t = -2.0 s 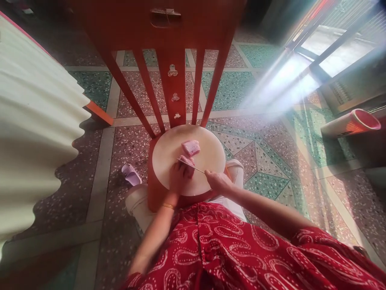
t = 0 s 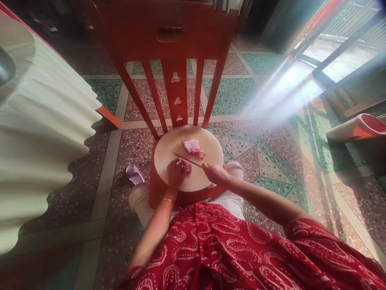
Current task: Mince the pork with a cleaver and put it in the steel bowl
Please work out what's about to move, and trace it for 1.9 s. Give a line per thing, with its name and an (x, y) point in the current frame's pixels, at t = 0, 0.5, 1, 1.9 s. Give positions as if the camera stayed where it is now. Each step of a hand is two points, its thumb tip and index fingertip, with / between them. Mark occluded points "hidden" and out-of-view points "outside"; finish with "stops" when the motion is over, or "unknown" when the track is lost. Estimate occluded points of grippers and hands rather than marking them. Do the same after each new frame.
steel cleaver: (192, 162) (171, 158) (181, 158) (192, 157)
right hand: (208, 170)/(205, 170) (188, 165)/(183, 158) (194, 168)/(192, 164) (206, 167)/(199, 159)

